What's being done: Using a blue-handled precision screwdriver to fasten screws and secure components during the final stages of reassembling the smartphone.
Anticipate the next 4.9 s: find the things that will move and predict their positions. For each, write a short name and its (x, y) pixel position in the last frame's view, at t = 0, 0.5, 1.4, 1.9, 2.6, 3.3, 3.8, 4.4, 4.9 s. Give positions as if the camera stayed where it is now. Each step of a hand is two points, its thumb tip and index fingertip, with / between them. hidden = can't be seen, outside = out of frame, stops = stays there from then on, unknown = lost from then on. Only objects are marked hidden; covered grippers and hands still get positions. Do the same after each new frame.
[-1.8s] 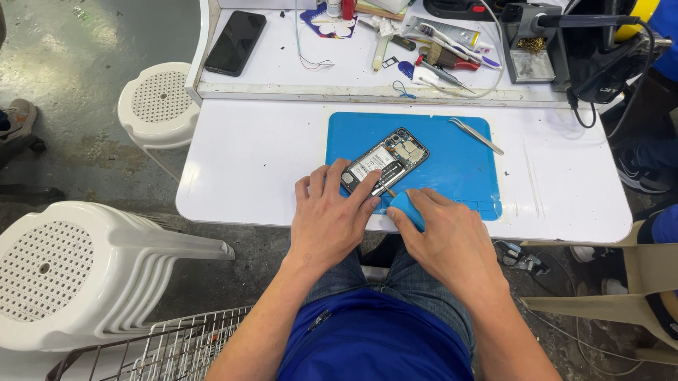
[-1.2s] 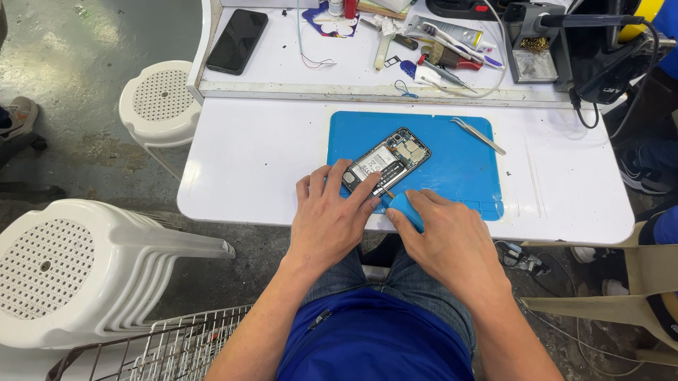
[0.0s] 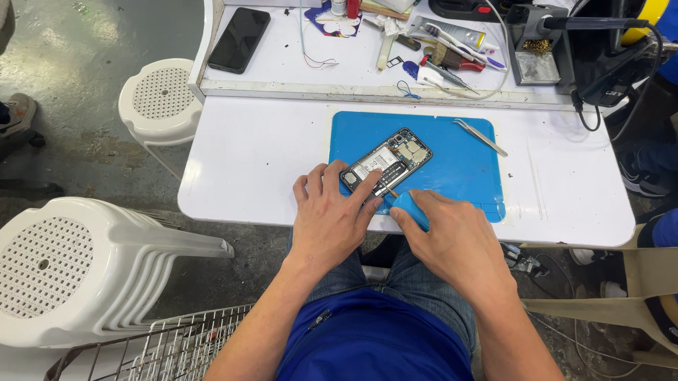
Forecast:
blue-handled precision screwdriver: (408, 206) (408, 207) (407, 208) (407, 208) (416, 209) (408, 207) (424, 224) (414, 207) (413, 207)
left hand: (377, 199)/(376, 172) (376, 198)/(376, 171) (377, 198)/(375, 173) (376, 198)/(375, 173) (373, 201)/(371, 172) (375, 200)/(372, 171) (361, 202)/(363, 181) (370, 207)/(344, 177) (372, 207)/(340, 177)
right hand: (393, 211)/(411, 198) (395, 209)/(412, 196) (393, 209)/(411, 197) (392, 211)/(409, 198) (397, 212)/(414, 199) (393, 210)/(410, 195) (401, 233)/(413, 208) (401, 217)/(412, 196) (400, 215)/(411, 196)

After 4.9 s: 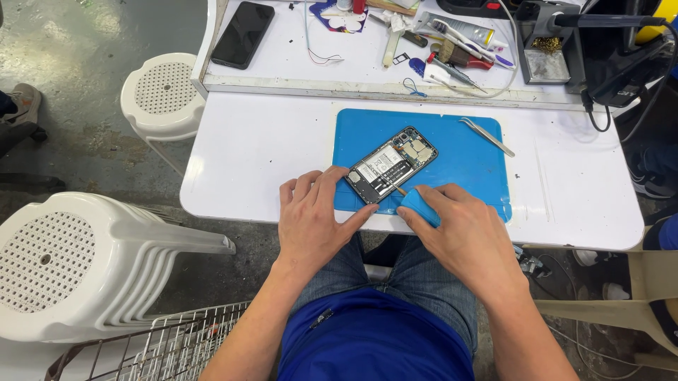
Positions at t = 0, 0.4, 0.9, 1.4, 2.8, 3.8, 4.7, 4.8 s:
blue-handled precision screwdriver: (417, 204) (417, 205) (417, 203) (417, 202) (418, 204) (441, 281) (466, 239) (484, 229)
opened smartphone with exposed battery: (390, 166) (390, 165) (390, 165) (390, 165) (390, 166) (407, 159) stops
left hand: (376, 204)/(345, 173) (376, 203)/(345, 173) (375, 204)/(345, 174) (375, 202)/(345, 175) (375, 204)/(345, 175) (361, 261)/(359, 270) (278, 271)/(242, 298) (255, 281)/(259, 242)
right hand: (405, 212)/(416, 194) (404, 213)/(415, 192) (402, 212)/(415, 192) (403, 212)/(414, 192) (404, 213)/(415, 191) (426, 309)/(413, 263) (471, 249)/(447, 223) (491, 222)/(468, 214)

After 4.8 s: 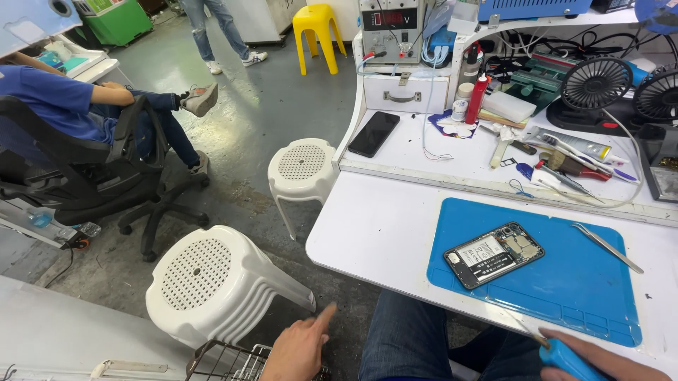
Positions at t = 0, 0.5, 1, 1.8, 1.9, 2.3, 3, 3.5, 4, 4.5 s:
blue-handled precision screwdriver: (564, 356) (526, 324) (495, 309) stops
opened smartphone with exposed battery: (494, 255) (494, 255) (480, 262) stops
left hand: (323, 340)/(334, 306) (452, 317)/(456, 275) (461, 296)/(466, 265) stops
right hand: (570, 348)/(546, 334) (506, 328)/(526, 310) (482, 314)/(507, 308) (477, 310)/(501, 296) (478, 310)/(500, 298) (478, 309)/(502, 303) (477, 309)/(502, 305) (477, 311)/(499, 301) stops

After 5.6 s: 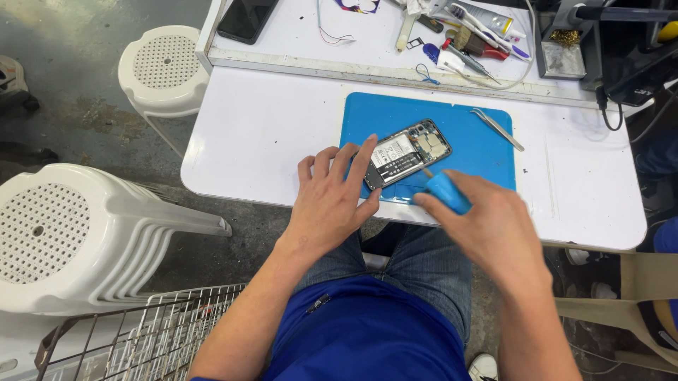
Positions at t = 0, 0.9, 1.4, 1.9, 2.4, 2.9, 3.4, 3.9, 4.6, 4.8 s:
blue-handled precision screwdriver: (445, 190) (460, 158) (459, 158) (456, 156) (452, 155) (456, 157) (454, 159) stops
left hand: (377, 188)/(373, 139) (373, 180)/(399, 143) (386, 180)/(396, 143) (386, 178)/(395, 141) stops
right hand: (418, 201)/(435, 194) (452, 174)/(452, 148) (451, 173)/(451, 148) (448, 172)/(449, 145) (444, 174)/(444, 143) (446, 175)/(448, 146) (445, 178)/(445, 147) (443, 177)/(443, 147) stops

